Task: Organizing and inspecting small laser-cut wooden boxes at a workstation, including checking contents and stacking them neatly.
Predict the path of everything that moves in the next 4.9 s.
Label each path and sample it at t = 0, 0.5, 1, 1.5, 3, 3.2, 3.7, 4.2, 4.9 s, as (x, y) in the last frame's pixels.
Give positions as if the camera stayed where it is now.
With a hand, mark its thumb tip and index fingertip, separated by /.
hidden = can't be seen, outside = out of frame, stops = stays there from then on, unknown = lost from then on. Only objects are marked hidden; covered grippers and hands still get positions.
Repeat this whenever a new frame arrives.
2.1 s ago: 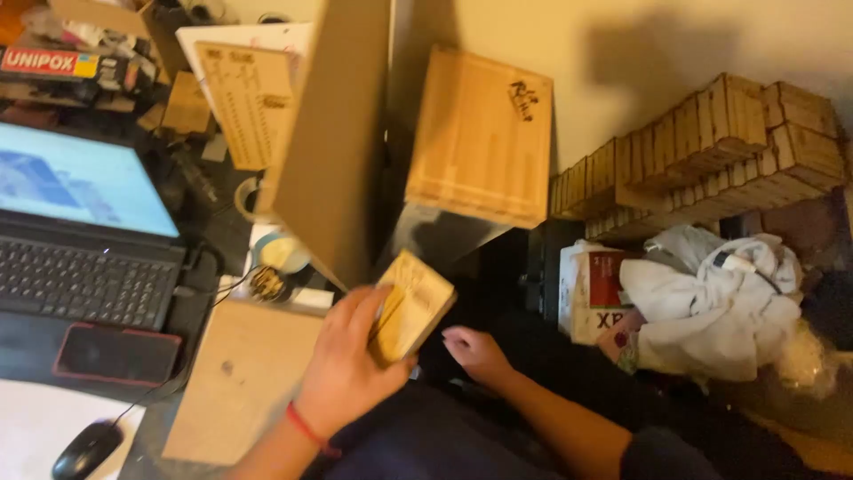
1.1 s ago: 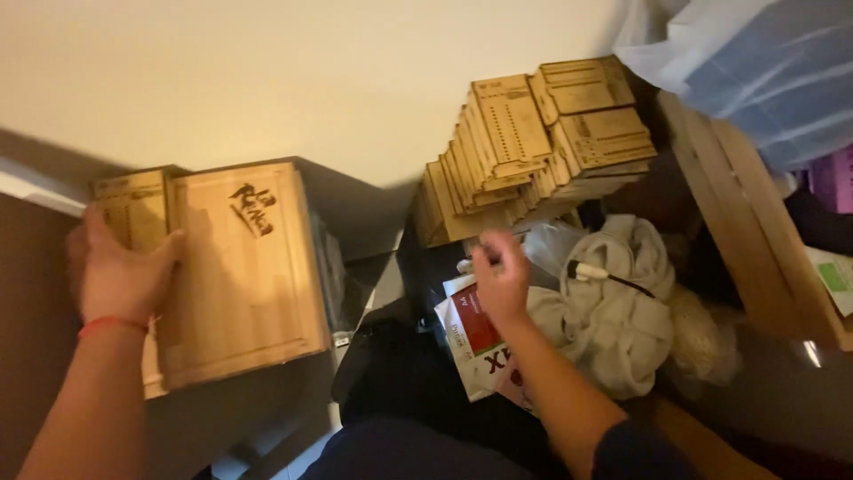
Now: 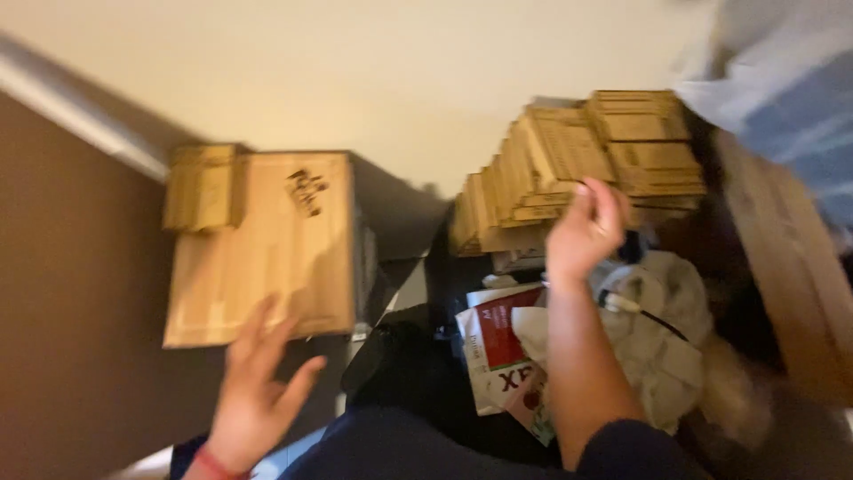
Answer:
laser-cut wooden box: (566, 147) (247, 431) outside outside outside outside outside outside outside
left hand: (318, 368)/(298, 318) outside/(154, 427) outside outside outside outside outside outside outside
right hand: (583, 188)/(583, 180) (377, 462)/(382, 445) outside outside outside outside outside outside outside

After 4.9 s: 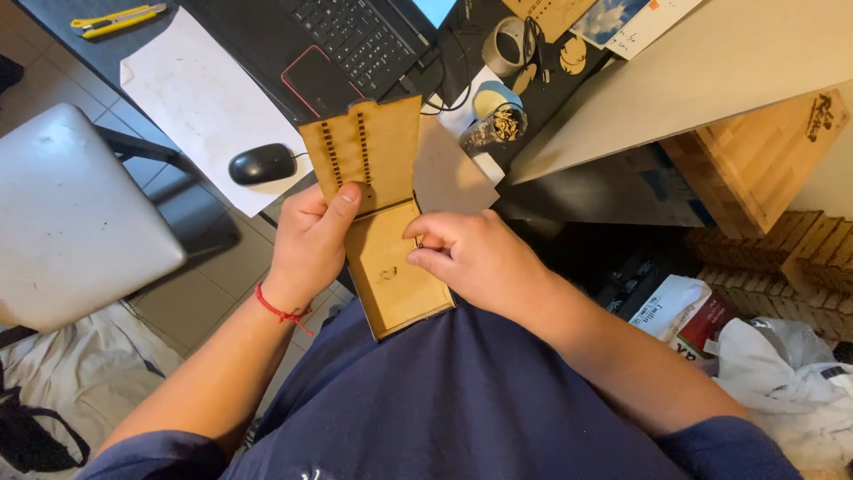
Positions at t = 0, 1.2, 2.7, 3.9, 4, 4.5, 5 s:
laser-cut wooden box: (389, 251) (400, 255) (679, 255) (838, 52) (852, 43) outside (839, 30)
left hand: (358, 180)/(373, 207) (368, 193)/(394, 192) (425, 275)/(435, 231) (812, 47)/(788, 27) (816, 41)/(785, 23) (824, 38)/(792, 21) (790, 37)/(772, 10)
right hand: (416, 254)/(404, 236) (423, 251)/(404, 216) (694, 299)/(691, 254) outside (827, 87)/(847, 58) outside (823, 67)/(842, 44)

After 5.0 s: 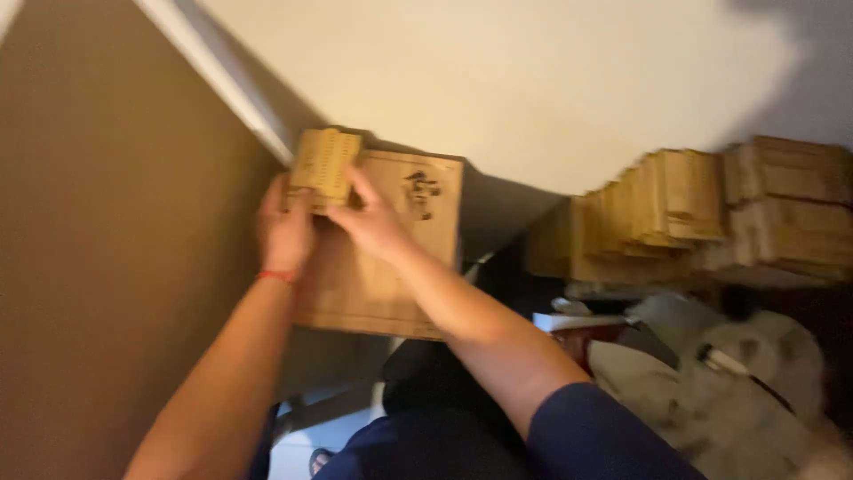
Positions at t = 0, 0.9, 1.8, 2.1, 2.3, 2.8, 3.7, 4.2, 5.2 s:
laser-cut wooden box: (692, 193) (688, 193) (692, 197) (585, 244) (427, 382) outside outside outside outside
left hand: (313, 186)/(294, 171) (287, 394)/(274, 360) (320, 421)/(315, 391) (331, 459)/(327, 417) outside outside outside outside outside
right hand: (328, 208)/(346, 166) (685, 228)/(688, 239) (708, 238)/(705, 227) (647, 270)/(648, 279) (468, 343)/(438, 336) outside outside outside (142, 475)/(137, 433)

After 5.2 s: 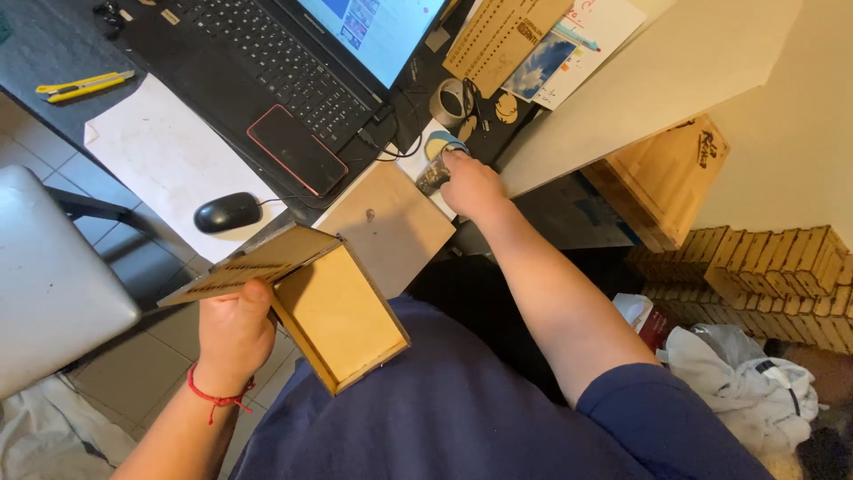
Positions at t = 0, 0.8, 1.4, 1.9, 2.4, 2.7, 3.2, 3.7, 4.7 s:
laser-cut wooden box: (324, 301) (314, 300) (322, 295) (348, 281) (354, 284) (353, 286) (352, 289) (370, 300) (442, 270)
bunch of small wooden pegs: hidden hidden (453, 152) (352, 276) (359, 283) (357, 284) (361, 279) hidden hidden
left hand: (259, 280)/(287, 260) (248, 271)/(282, 251) (253, 267)/(280, 263) (310, 237)/(313, 269) (307, 239)/(323, 260) (313, 234)/(334, 254) (305, 251)/(314, 276) (337, 301)/(352, 267) (421, 317)/(417, 249)
right hand: (453, 186)/(445, 157) (446, 176)/(441, 171) (457, 164)/(454, 147) (367, 292)/(350, 288) (389, 301)/(367, 281) (413, 290)/(394, 293) (397, 313)/(363, 297) (405, 252)/(362, 282) (489, 285)/(459, 256)

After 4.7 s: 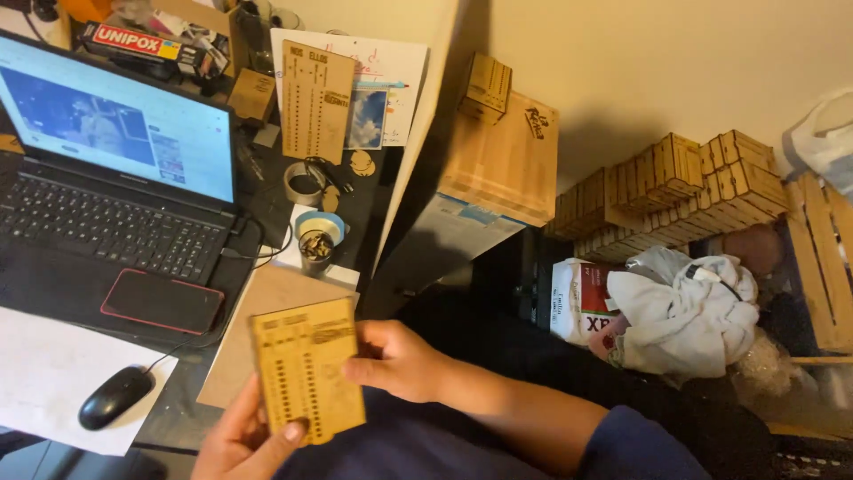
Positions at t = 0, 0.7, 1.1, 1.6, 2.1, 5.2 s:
laser-cut wooden box: (309, 369) (496, 224) (526, 94) (497, 67) (506, 67) hidden
laser-cut wooden box: (684, 163) (684, 163) (684, 163) (684, 163) (684, 163) (636, 151)
left hand: (305, 427)/(288, 355) (479, 253)/(457, 218) (509, 230)/(495, 204) (346, 407)/(321, 387) (339, 417)/(313, 399) (447, 311)/(437, 281)
right hand: (346, 368)/(323, 346) (538, 224)/(510, 209) (551, 108)/(551, 106) (515, 73)/(516, 78) (518, 77)/(516, 87) (658, 185)/(675, 197)

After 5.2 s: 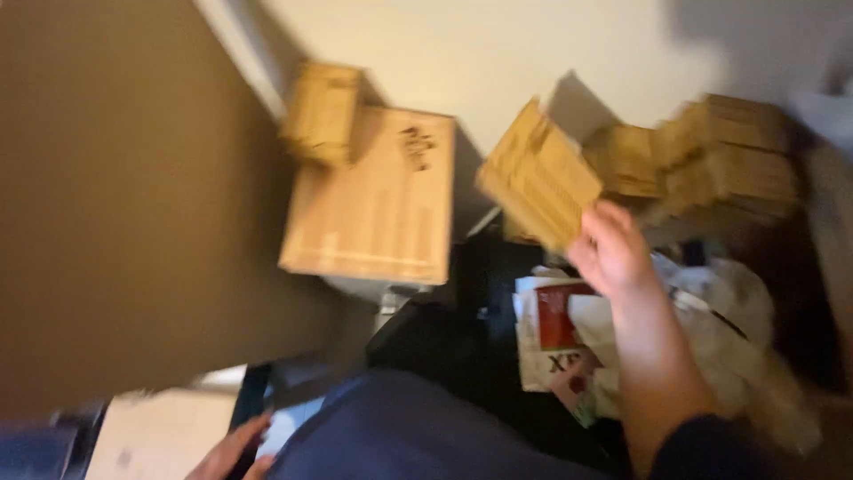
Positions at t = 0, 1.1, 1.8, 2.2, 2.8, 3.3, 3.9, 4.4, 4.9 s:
laser-cut wooden box: (540, 176) outside outside outside outside outside outside outside outside
bunch of small wooden pegs: hidden hidden hidden hidden hidden hidden hidden (99, 393) outside
left hand: (276, 458)/(272, 411) outside outside outside outside outside outside outside outside
right hand: (576, 220)/(598, 239) outside (76, 474)/(45, 472) outside (131, 393)/(129, 381) (144, 388)/(153, 386) (142, 379)/(154, 383) (101, 399)/(108, 388) outside

